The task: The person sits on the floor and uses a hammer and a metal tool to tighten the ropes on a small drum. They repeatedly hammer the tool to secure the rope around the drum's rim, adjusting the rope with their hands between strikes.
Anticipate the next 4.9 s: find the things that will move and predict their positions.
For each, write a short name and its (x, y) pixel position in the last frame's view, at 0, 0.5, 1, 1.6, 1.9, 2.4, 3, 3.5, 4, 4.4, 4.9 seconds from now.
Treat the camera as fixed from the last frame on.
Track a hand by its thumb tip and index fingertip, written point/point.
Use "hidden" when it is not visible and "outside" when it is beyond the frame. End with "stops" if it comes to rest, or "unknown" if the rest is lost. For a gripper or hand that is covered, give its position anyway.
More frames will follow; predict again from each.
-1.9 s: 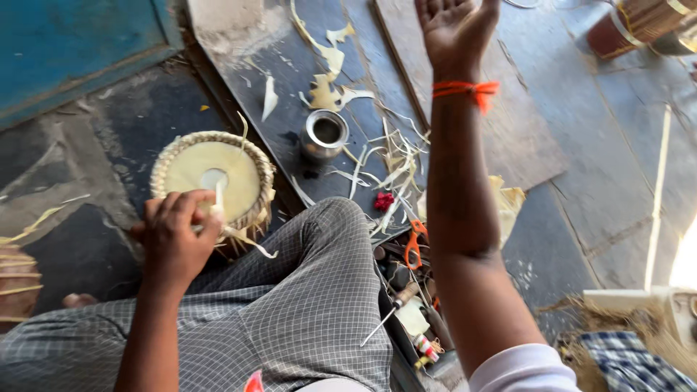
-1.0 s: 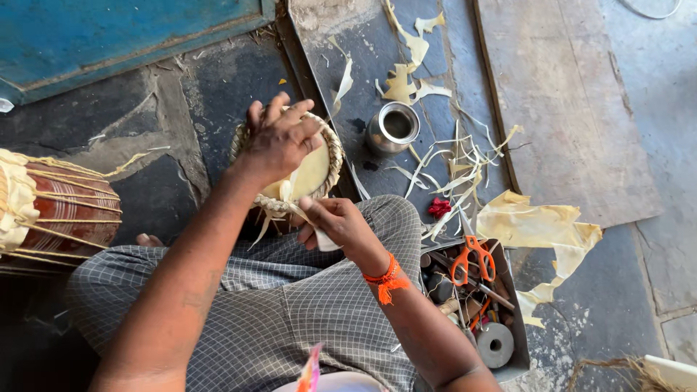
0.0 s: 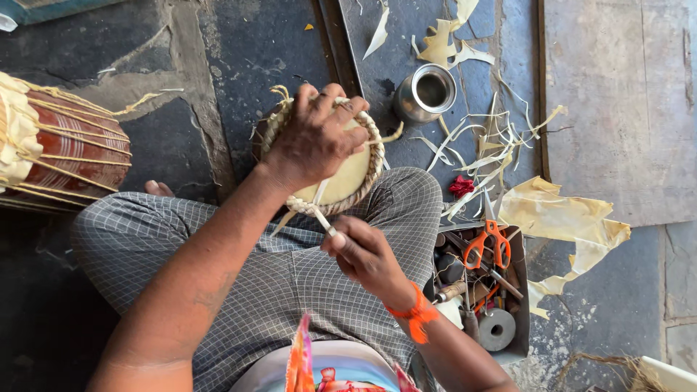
small drum with braided rim: (319, 156) (313, 163) (301, 153) (301, 168) (308, 168) (328, 163) (319, 156) (306, 154) (315, 150) (311, 148) (310, 146)
metal awl with wooden handle: (405, 338) (405, 338) (421, 314) (480, 269) (509, 231) (593, 168) (412, 131) (463, 166) (397, 147) (362, 134) (354, 149)
long pale rawhide lacing strip: (320, 216) (325, 230) (327, 208) (327, 208) (327, 208) (327, 208) (327, 208) (318, 219) (316, 207) (315, 201) (321, 196)
left hand: (361, 139)/(351, 137) (335, 137)/(328, 135) (322, 129)/(316, 124) (315, 130)/(304, 128) (321, 132)/(319, 116) (346, 129)/(339, 125) (354, 122)/(355, 121) (316, 238)/(325, 199) (332, 200)/(324, 186) (332, 191)/(323, 178) (333, 190)/(324, 180)
right hand: (335, 233)/(325, 246) (360, 259)/(346, 259) (424, 314)/(419, 307) (473, 283)/(487, 243) (496, 253)/(501, 222) (610, 194)/outside (589, 107)/(520, 99) (621, 143)/(559, 139) (591, 116)/(505, 130) (518, 117)/(465, 112) (509, 153)/(448, 125)

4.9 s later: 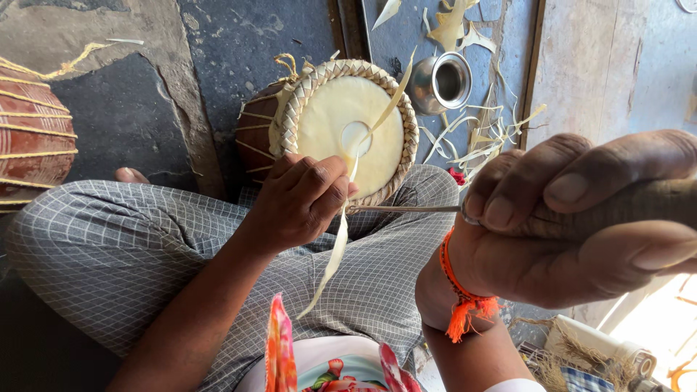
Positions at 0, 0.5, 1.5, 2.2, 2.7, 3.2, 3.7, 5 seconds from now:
small drum with braided rim: (333, 133) (327, 130) (309, 131) (306, 124) (305, 121) (322, 121) (349, 137) (342, 145)
metal awl with wooden handle: (468, 209) (478, 344) (463, 288) (475, 300) (472, 285) (476, 271) (399, 311) (365, 292)
long pale rawhide lacing strip: (346, 201) (343, 196) (326, 172) (321, 165) (320, 161) (325, 167) (342, 186) (344, 187)
left hand: (356, 191)/(347, 179) (354, 180)/(340, 173) (318, 134)/(310, 134) (308, 132)/(304, 129) (305, 127)/(297, 133) (303, 121)/(296, 135) (305, 126)/(303, 131) (294, 134)/(283, 149)
right hand: (684, 271)/(573, 188) (543, 292)/outside (534, 366)/(481, 297) (534, 373)/(502, 294) (521, 346)/(486, 281) (528, 330)/(495, 270) (422, 364)/(416, 328) (373, 328)/(371, 286)

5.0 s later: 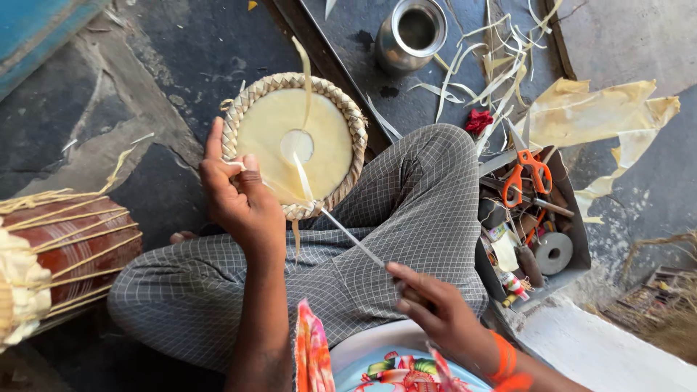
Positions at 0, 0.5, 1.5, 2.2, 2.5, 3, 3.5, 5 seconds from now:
small drum with braided rim: (294, 146) (296, 147) (298, 191) (276, 151) (279, 147) (280, 147) (270, 144) (261, 132)
metal awl with wooden handle: (387, 268) (377, 266) (372, 279) (372, 279) (372, 279) (361, 250) (360, 244) (359, 253)
long pale rawhide lacing strip: (304, 183) (301, 176) (309, 213) (309, 189) (298, 181) (285, 170) (285, 168) (291, 162)
left hand: (247, 154)/(240, 170) (252, 152)/(240, 156) (299, 236)/(273, 208) (332, 203)/(301, 189) (318, 190)/(302, 189) (284, 183)/(265, 193) (290, 183)/(277, 195) (293, 187)/(285, 184)
right hand: (404, 300)/(394, 261) (393, 276)/(368, 258) (329, 203)/(324, 191) (340, 193)/(327, 181) (318, 192)/(314, 158) (350, 274)/(339, 238) (346, 264)/(332, 240) (356, 268)/(335, 263)

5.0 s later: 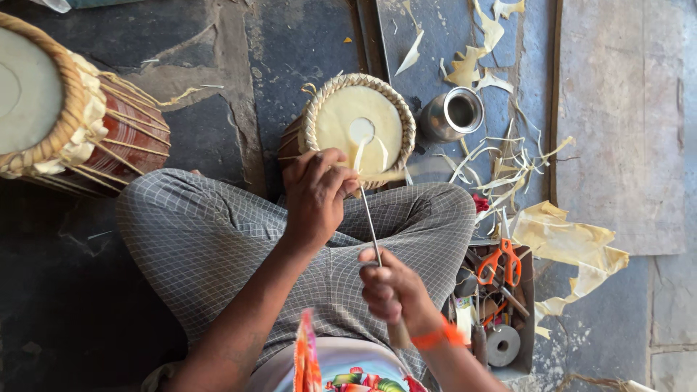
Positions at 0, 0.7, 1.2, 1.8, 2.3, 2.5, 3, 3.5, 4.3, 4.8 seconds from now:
small drum with braided rim: (353, 133) (353, 136) (361, 142) (356, 142) (360, 139) (358, 141) (354, 141) (356, 141) (346, 141) (333, 127)
metal awl with wooden handle: (380, 264) (432, 286) (370, 312) (370, 312) (370, 312) (370, 312) (370, 312) (370, 312) (370, 314) (427, 240)
long pale rawhide lacing strip: (365, 163) (380, 184) (360, 174) (335, 172) (343, 201) (332, 186) (324, 189) (332, 186) (305, 126) (323, 59)
left hand: (357, 183)/(352, 178) (361, 192)/(359, 192) (349, 188)/(348, 182) (351, 184)/(337, 181) (340, 190)/(329, 177) (336, 215)/(334, 179) (332, 201)/(337, 185) (338, 187)/(335, 186) (347, 161)/(335, 161) (345, 104)/(337, 80)
right hand: (382, 268)/(363, 259) (440, 310)/(437, 295) (370, 268)/(372, 248) (350, 197)/(342, 208) (411, 246)/(382, 260) (365, 212)/(344, 219) (350, 219)/(342, 232) (376, 211)/(363, 224) (382, 318)/(391, 296) (429, 278)/(434, 245)

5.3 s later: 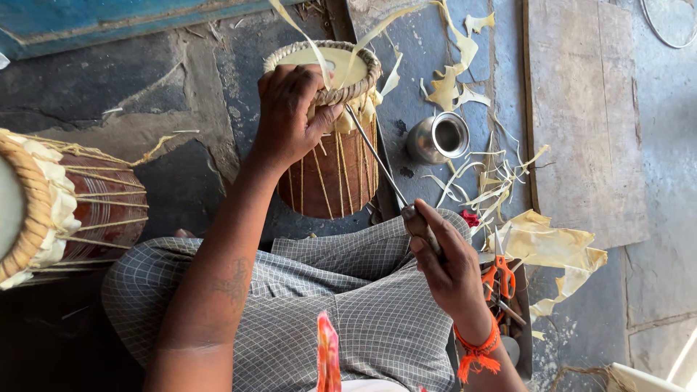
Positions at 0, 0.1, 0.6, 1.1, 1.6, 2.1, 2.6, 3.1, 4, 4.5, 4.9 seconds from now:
small drum with braided rim: (326, 131) (324, 130) (318, 121) (321, 123) (316, 119) (315, 121) (315, 121) (314, 125) (322, 141) (305, 179) (314, 183)
metal awl with wooden handle: (405, 205) (402, 203) (400, 195) (388, 187) (398, 175) (399, 183) (403, 178) (411, 167) (390, 163) (382, 191) (382, 146)
long pale rawhide lacing strip: (327, 74) (325, 74) (333, 61) (329, 46) (326, 35) (330, 37) (336, 36) (333, 42) (305, 42) (298, 69) (303, 80)
left hand: (341, 107)/(326, 84) (341, 108)/(329, 82) (362, 118)/(326, 82) (353, 105)/(314, 77) (352, 101)/(307, 75) (351, 103)/(311, 77) (355, 104)/(312, 74) (351, 106)/(308, 79) (315, 89)/(302, 73) (300, 87)/(290, 92) (301, 87)/(294, 100)
right hand: (416, 242)/(421, 203) (414, 237)/(417, 198) (408, 227)/(412, 189) (393, 219)/(401, 176) (410, 198)/(400, 170) (407, 213)/(412, 172) (413, 203)/(409, 169) (419, 195)/(419, 156) (382, 174)/(377, 168) (378, 206)/(379, 201) (393, 161)/(393, 139)

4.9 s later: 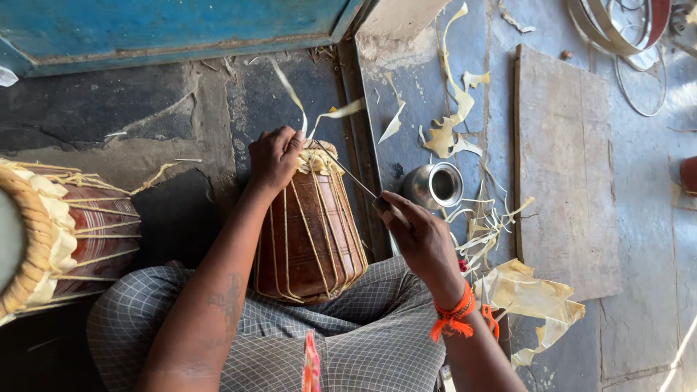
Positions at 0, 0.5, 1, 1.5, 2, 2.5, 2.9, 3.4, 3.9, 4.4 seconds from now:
small drum with braided rim: (307, 223) (305, 223) (305, 223) (304, 223) (307, 221) (310, 222) (307, 219) (306, 214) (316, 234) (332, 251)
metal awl with wooden handle: (377, 199) (370, 189) (363, 151) (370, 196) (370, 188) (360, 205) (349, 207) (339, 194) (355, 266) (336, 281)
long pale rawhide lacing strip: (304, 125) (300, 124) (303, 125) (308, 123) (310, 122) (306, 118) (304, 116) (298, 109) (337, 139) (330, 182)
left hand: (301, 132)/(293, 142) (324, 158)/(292, 142) (327, 162)/(291, 145) (329, 164)/(291, 149) (326, 160)/(289, 147) (322, 157)/(287, 146) (317, 153)/(283, 143) (313, 143)/(284, 134) (345, 193)/(326, 185) (349, 213)/(335, 219)
right hand: (387, 216)/(387, 193) (381, 210)/(378, 182) (377, 157)/(377, 158) (375, 212)/(374, 186) (376, 201)/(371, 177) (375, 209)/(360, 199) (352, 215)/(352, 195) (358, 197)/(337, 186) (337, 281)/(344, 268) (321, 287)/(327, 288)

